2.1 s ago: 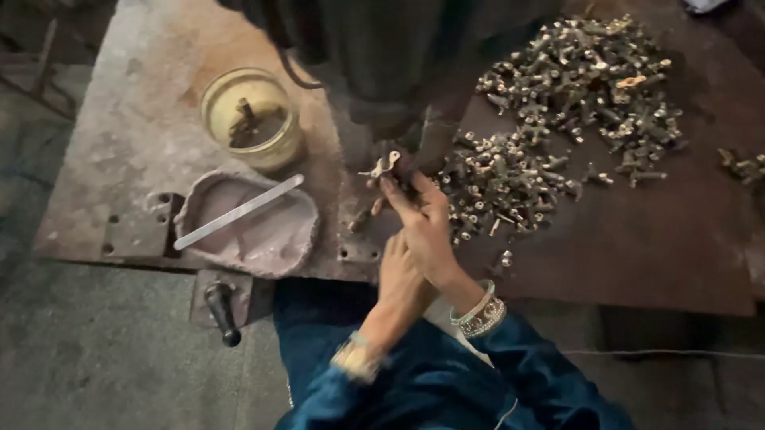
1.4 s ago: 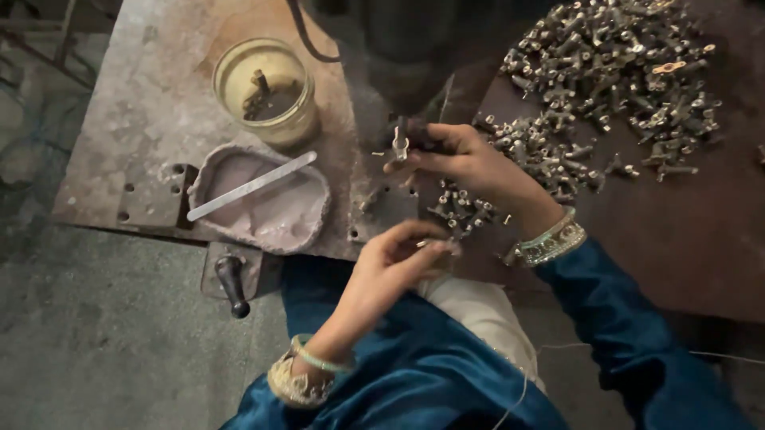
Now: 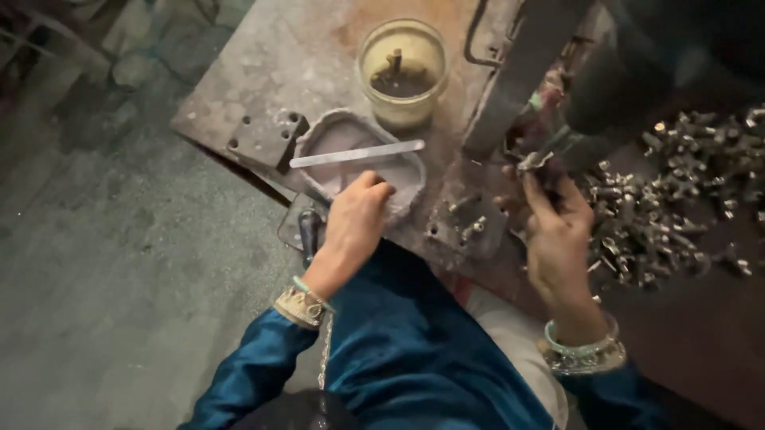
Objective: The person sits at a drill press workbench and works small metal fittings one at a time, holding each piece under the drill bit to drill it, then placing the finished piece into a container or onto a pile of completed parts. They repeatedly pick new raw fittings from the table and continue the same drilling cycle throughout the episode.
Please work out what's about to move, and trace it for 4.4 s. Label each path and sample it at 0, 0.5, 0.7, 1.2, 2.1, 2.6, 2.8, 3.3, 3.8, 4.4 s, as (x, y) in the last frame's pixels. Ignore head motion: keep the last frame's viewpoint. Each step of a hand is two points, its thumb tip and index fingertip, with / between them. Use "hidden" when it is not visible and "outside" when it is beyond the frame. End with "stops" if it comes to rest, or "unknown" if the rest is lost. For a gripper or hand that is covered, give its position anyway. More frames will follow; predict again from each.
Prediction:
dark handheld fitting holder: (550, 183) (549, 182) (549, 180) (546, 180) (544, 181) (520, 203) (528, 199) (498, 217) (532, 187) (542, 159)
small brass valve fitting: (532, 162) (529, 163) (530, 160) (528, 160) (528, 163) (502, 191) hidden hidden hidden hidden
small brass valve fitting: (473, 228) (473, 228) (473, 228) (473, 228) (473, 228) (473, 228) (473, 228) (473, 228) (516, 171) (511, 155)
short metal pin: (388, 190) (385, 190) (409, 201) (444, 247) (439, 217) hidden hidden hidden hidden hidden
left hand: (383, 196)/(392, 187) (394, 195)/(394, 185) (404, 210)/(408, 201) (452, 251)/(456, 236) (450, 231)/(446, 202) (479, 213)/(509, 183) (460, 188)/(474, 168) (457, 198)/(464, 179) (515, 188)/(504, 150) (613, 228)/(614, 224)
right hand: (530, 179)/(528, 161) (529, 176)/(524, 161) (529, 174)/(524, 159) (529, 171)/(522, 163) (529, 177)/(522, 163) (508, 210)/(506, 192) (509, 203)/(501, 186) (494, 232)/(500, 213) (519, 190)/(516, 174) (518, 179)/(512, 166)

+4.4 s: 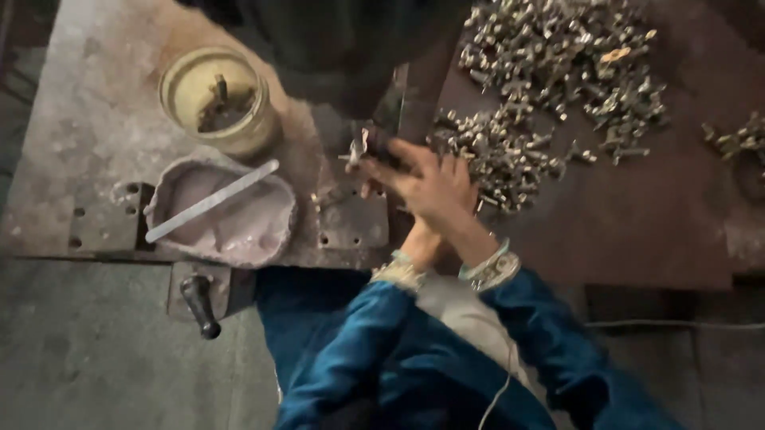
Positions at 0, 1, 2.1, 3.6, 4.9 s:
dark handheld fitting holder: (381, 146) (385, 147) (390, 167) (390, 164) (399, 201)
small brass valve fitting: (356, 152) (364, 155) (362, 159) (363, 157) (376, 201)
left hand: (475, 177)/(477, 173) (366, 259)/(378, 221) (267, 237)/(271, 230) (335, 217)/(331, 198) (343, 246)/(347, 223)
right hand: (368, 173)/(361, 162) (375, 165)/(359, 156) (372, 170)/(366, 158) (370, 165)/(361, 155) (387, 214)/(380, 197)

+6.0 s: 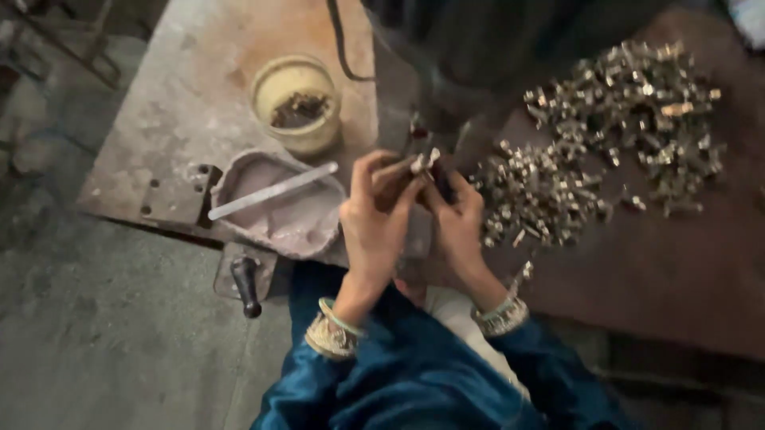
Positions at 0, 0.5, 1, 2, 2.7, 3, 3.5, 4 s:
dark handheld fitting holder: (442, 178) (438, 170) (442, 160) (442, 160) (441, 160) (445, 160) (449, 174) (447, 179)
small brass valve fitting: hidden hidden (466, 224) (439, 255) (432, 236) (388, 212) (396, 236) (396, 236)
left hand: (417, 180)/(393, 154) (486, 212)/(486, 202) (462, 232)/(466, 221) (426, 258)/(434, 236) (419, 273)/(441, 229) (394, 248)/(397, 231) (380, 268)/(386, 250) (319, 237)/(324, 233)

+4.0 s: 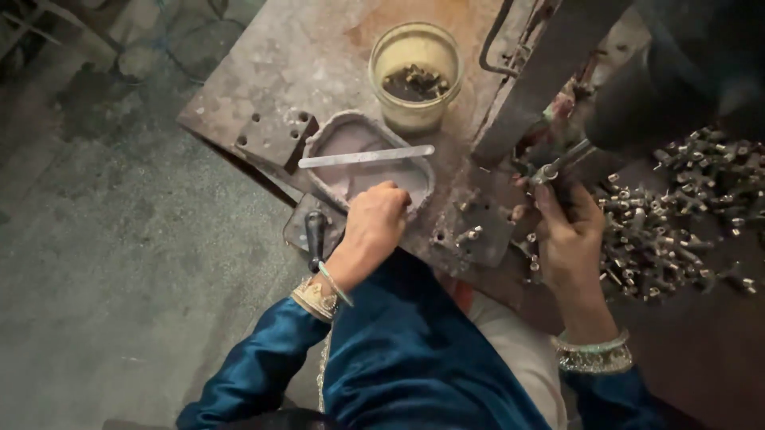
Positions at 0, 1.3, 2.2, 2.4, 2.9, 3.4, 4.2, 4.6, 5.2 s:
dark handheld fitting holder: (563, 191) (568, 189) (554, 194) (560, 198) (523, 228) (524, 221) (553, 174) (549, 189) (566, 177)
small brass valve fitting: (470, 235) (470, 235) (470, 235) (470, 235) (490, 223) (510, 211) (549, 160) (543, 177) (558, 177)
short metal pin: (404, 201) (466, 240) (459, 228) hidden hidden hidden hidden hidden hidden
left hand: (398, 211)/(404, 208) (473, 247)/(484, 233) (463, 231)/(460, 207) (516, 176)/(514, 126) (492, 215)/(495, 200) (509, 227)/(514, 200) (568, 259)/(573, 243) (551, 253)/(555, 243) (491, 296)/(530, 254)
right hand: (542, 187)/(539, 172) (548, 183)/(541, 175) (535, 191)/(527, 179) (538, 192)/(534, 169) (501, 239)/(505, 218) (509, 231)/(514, 208) (528, 179)/(542, 174) (525, 196)/(524, 177) (548, 191)/(535, 164)

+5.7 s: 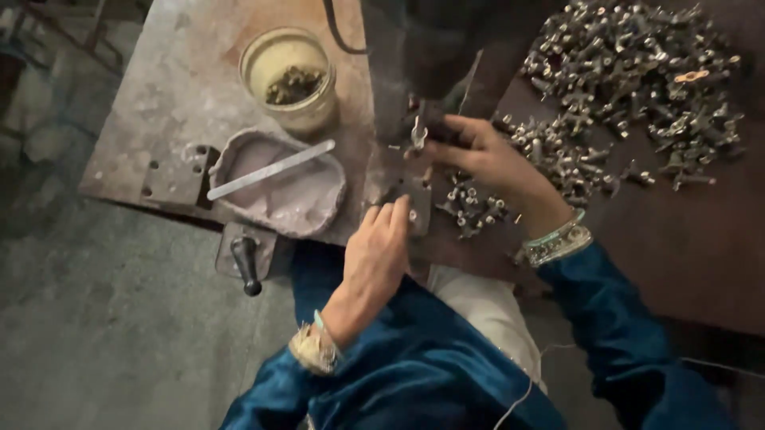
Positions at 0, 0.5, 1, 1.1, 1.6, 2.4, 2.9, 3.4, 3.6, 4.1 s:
dark handheld fitting holder: (440, 131) (436, 134) (439, 131) (440, 133) (447, 146) (445, 155) (445, 148) (445, 149) (445, 150) (443, 155)
short metal pin: hidden hidden hidden hidden hidden (315, 206) (374, 238) (381, 220) (384, 213) (392, 191)
left hand: (407, 248)/(410, 203) (409, 248)/(427, 211) (452, 197)/(450, 188) (451, 189)/(449, 187) (391, 254)/(389, 217) (319, 210)/(320, 201) (377, 246)/(374, 236) (396, 219)/(384, 204) (391, 211)/(385, 192) (377, 196)/(365, 164)

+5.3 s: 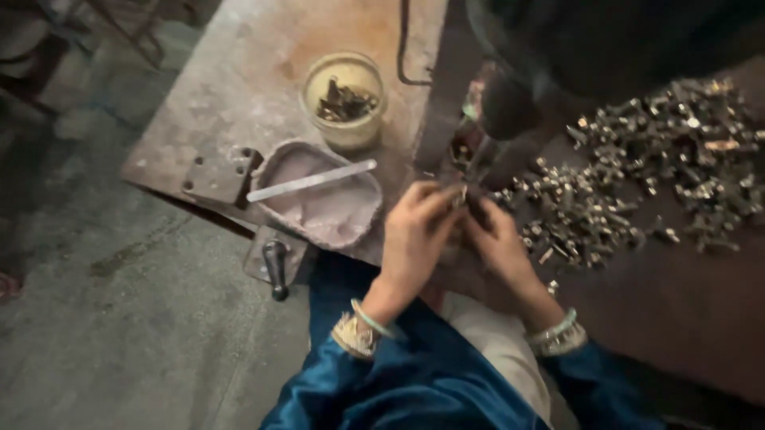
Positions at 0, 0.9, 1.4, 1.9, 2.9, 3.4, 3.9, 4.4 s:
dark handheld fitting holder: (477, 208) (479, 179) (488, 167) (493, 166) (488, 186) stops
small brass valve fitting: (459, 197) (460, 171) (468, 171) (476, 167) (467, 173) stops
small brass valve fitting: hidden hidden (501, 252) (433, 217) (433, 236) stops
short metal pin: hidden hidden hidden hidden (358, 221) (405, 254) (409, 258) (418, 208)
left hand: (459, 209)/(453, 185) (504, 207)/(480, 181) (473, 269)/(488, 235) (437, 245)/(442, 219) (352, 219)/(356, 217) (405, 265)/(403, 254) (423, 259)/(414, 248) (422, 228)/(416, 208)
right hand: (465, 218)/(461, 195) (459, 191)/(463, 176) (476, 185)/(458, 168) (478, 182)/(462, 173) (468, 184)/(465, 171) stops

